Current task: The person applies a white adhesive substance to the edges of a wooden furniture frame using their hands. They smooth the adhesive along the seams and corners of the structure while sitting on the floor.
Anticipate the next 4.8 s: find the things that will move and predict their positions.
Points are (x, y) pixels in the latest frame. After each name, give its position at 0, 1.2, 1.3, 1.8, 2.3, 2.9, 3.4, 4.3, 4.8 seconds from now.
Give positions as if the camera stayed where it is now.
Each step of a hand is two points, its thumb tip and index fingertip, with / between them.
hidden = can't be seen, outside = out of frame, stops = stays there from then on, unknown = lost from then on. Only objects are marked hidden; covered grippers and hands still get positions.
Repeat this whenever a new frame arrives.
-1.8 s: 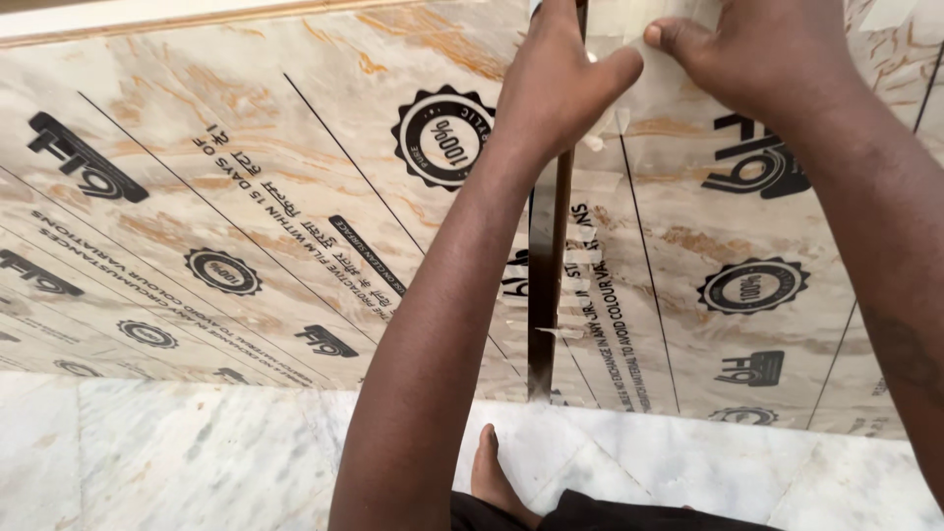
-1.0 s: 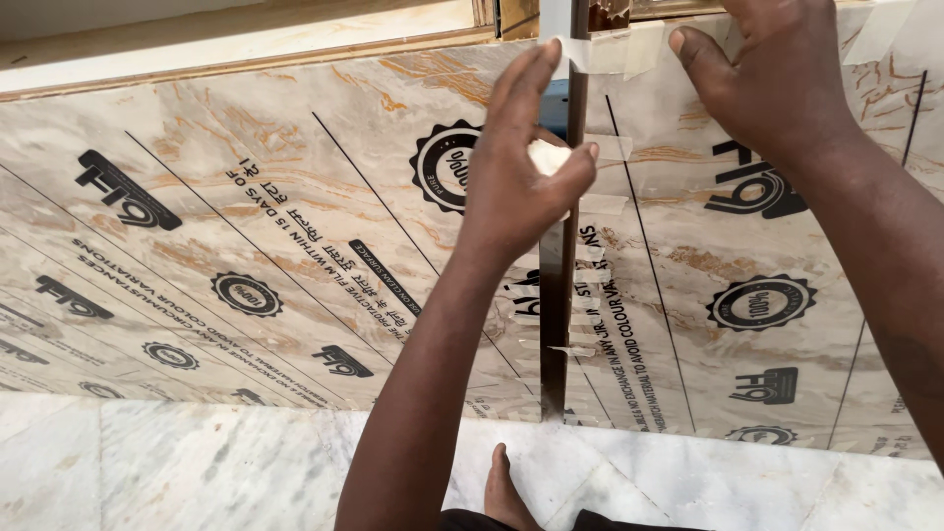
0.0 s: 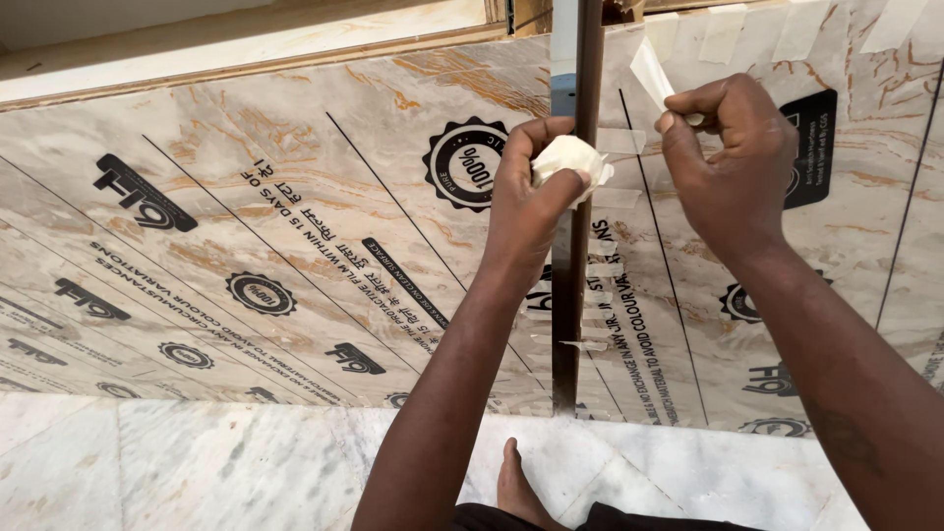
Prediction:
crumpled ball of masking tape: (568, 167) (516, 101) (528, 102) (566, 103) (606, 141) (620, 206) (613, 212) (682, 215) (657, 262)
masking tape strip: (659, 34) hidden hidden hidden hidden (773, 81) (656, 205) hidden hidden
masking tape strip: hidden hidden hidden hidden (619, 105) (649, 161) (639, 156) (640, 271) (626, 347)
left hand: (584, 165)/(566, 124) (476, 64)/(489, 57) unknown
right hand: (673, 116)/(680, 122) (552, 122)/(564, 86) unknown

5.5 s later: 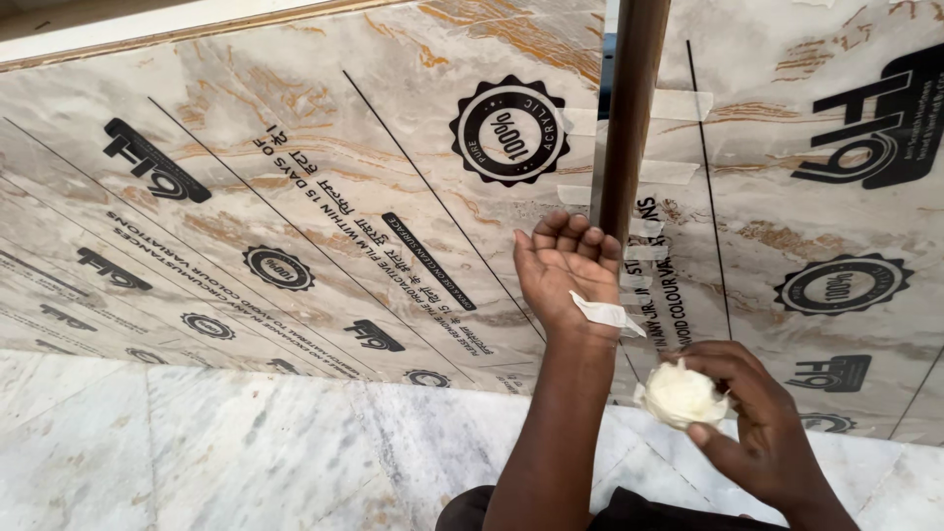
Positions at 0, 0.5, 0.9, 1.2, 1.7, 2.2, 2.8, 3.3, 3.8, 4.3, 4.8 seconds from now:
crumpled ball of masking tape: (683, 395) (685, 358) (618, 344) (576, 336) (504, 242) (508, 170) (504, 169) (510, 176) (505, 179) (507, 162) (546, 188)
masking tape strip: (605, 314) (641, 344) hidden hidden hidden hidden hidden hidden hidden hidden hidden
masking tape strip: hidden hidden hidden hidden hidden hidden (558, 75) (564, 84) (581, 121) (633, 171) (579, 183)
left hand: (519, 235)/(562, 224) (564, 257)/(601, 257) (568, 332)/(607, 273) (549, 333)/(564, 288) (538, 227)/(520, 217) (543, 163)/(501, 80) (544, 165)/(491, 81) (540, 195)/(509, 102) (523, 204)/(515, 138) (479, 153)/(502, 118) (562, 201)/(556, 148)
right hand: (683, 422)/(684, 360) (670, 380)/(675, 328) (609, 375)/(619, 310) (600, 338)/(578, 288) (596, 224)/(594, 197) (564, 103)/(568, 102) (558, 102)/(571, 105) (556, 94)/(570, 101) (621, 111)/(596, 117) (667, 167)/(645, 163) (582, 185)/(594, 176)

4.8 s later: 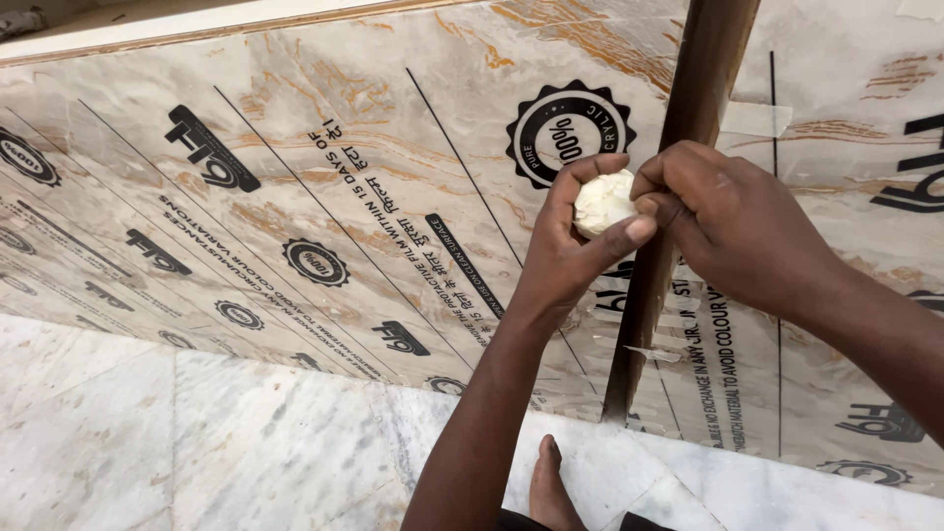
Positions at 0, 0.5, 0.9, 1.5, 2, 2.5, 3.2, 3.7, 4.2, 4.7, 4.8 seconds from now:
crumpled ball of masking tape: (606, 205) (587, 235) (552, 181) (530, 176) (528, 178) (528, 181) (538, 177) (548, 176) (559, 172) (552, 157) (550, 160)
masking tape strip: (621, 208) (621, 208) (621, 208) (612, 218) (611, 212) (636, 210) (648, 273) (582, 202) hidden hidden hidden
left hand: (627, 219)/(617, 164) (588, 243)/(591, 174) (567, 179)/(567, 151) (532, 154)/(549, 138) (528, 156)/(545, 142) (526, 157)/(544, 143) (528, 155)/(550, 136) (560, 190)/(556, 140) (584, 196)/(558, 126) (552, 157)/(557, 116) (548, 159)/(555, 122)
right hand: (645, 205)/(656, 196) (627, 199)/(642, 190) (646, 180)/(648, 171) (618, 201)/(622, 200) (618, 201)/(621, 202) (662, 204)/(647, 213) (678, 255)/(671, 245) (587, 171)/(595, 163) (615, 147)/(621, 143) (620, 249)/(612, 240) (617, 251)/(610, 243)

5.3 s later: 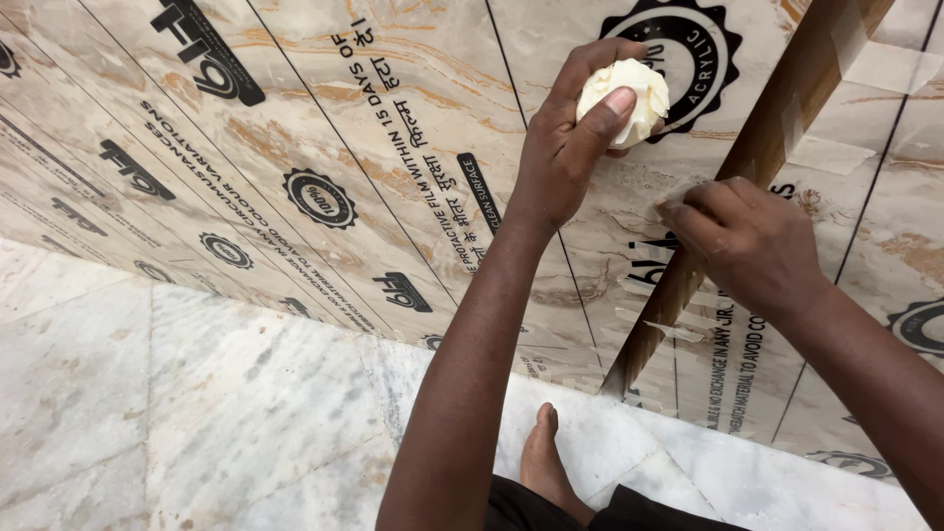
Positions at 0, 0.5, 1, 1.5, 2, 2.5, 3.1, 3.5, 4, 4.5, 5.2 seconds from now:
crumpled ball of masking tape: (624, 102) (626, 101) (624, 138) (643, 295) (636, 356) (615, 337) (577, 279) (587, 266) (597, 259) (583, 256) (597, 258)
masking tape strip: (673, 196) (673, 205) (713, 248) (654, 339) (636, 341) hidden hidden hidden hidden hidden hidden
masking tape strip: hidden hidden hidden hidden (678, 244) (678, 244) (633, 227) (636, 228) (631, 237) (625, 228) (678, 247)
left hand: (622, 99)/(632, 58) (623, 97)/(632, 58) (634, 156)/(625, 110) (623, 286)/(642, 268) (655, 370)/(650, 330) (617, 342)/(621, 308) (575, 278)/(563, 257) (584, 273)/(584, 238) (607, 276)/(591, 230) (590, 275)/(573, 231) (602, 280)/(586, 233)
right hand: (672, 223)/(670, 213) (692, 224)/(707, 213) (740, 274)/(752, 263) (691, 333)/(686, 341) (672, 336)/(665, 337) (652, 307)/(654, 299) (640, 259)/(625, 236) (655, 260)/(641, 240) (642, 253)/(645, 241) (639, 256)/(633, 240) (714, 267)/(713, 259)

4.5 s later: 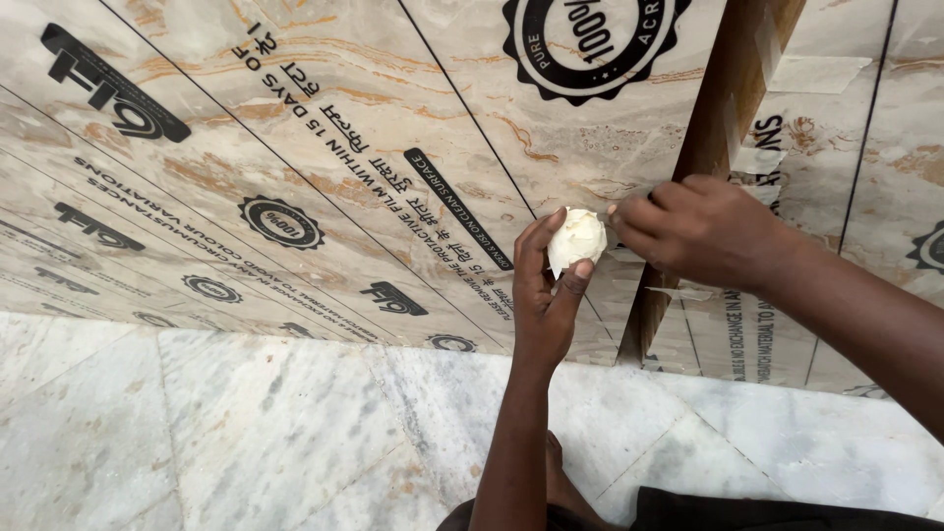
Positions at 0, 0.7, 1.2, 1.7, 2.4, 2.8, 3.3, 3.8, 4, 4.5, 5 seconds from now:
crumpled ball of masking tape: (577, 240) (592, 239) (608, 245) (623, 257) (631, 275) (621, 282) (554, 267) (564, 268) (562, 270) (575, 268) (587, 270)
masking tape strip: (615, 208) (680, 212) (696, 262) (661, 275) (641, 258) hidden hidden hidden hidden hidden hidden
masking tape strip: hidden hidden hidden hidden hidden hidden (621, 249) (606, 249) (616, 249) (657, 252) (671, 249)
left hand: (588, 260)/(562, 213) (601, 263)/(577, 213) (609, 272)/(592, 219) (616, 298)/(613, 228) (642, 300)/(625, 239) (613, 307)/(621, 244) (560, 273)/(550, 241) (569, 275)/(560, 241) (559, 272)/(558, 241) (571, 272)/(571, 240) (589, 278)/(584, 243)
right hand: (640, 226)/(631, 210) (725, 223)/(723, 213) (710, 287)/(709, 273) (655, 261)/(663, 249) (648, 249)/(654, 239) (633, 241)/(634, 227) (642, 273)/(644, 250) (623, 263)/(613, 252) (632, 266)/(619, 254) (702, 281)/(680, 264) (727, 282)/(695, 265)

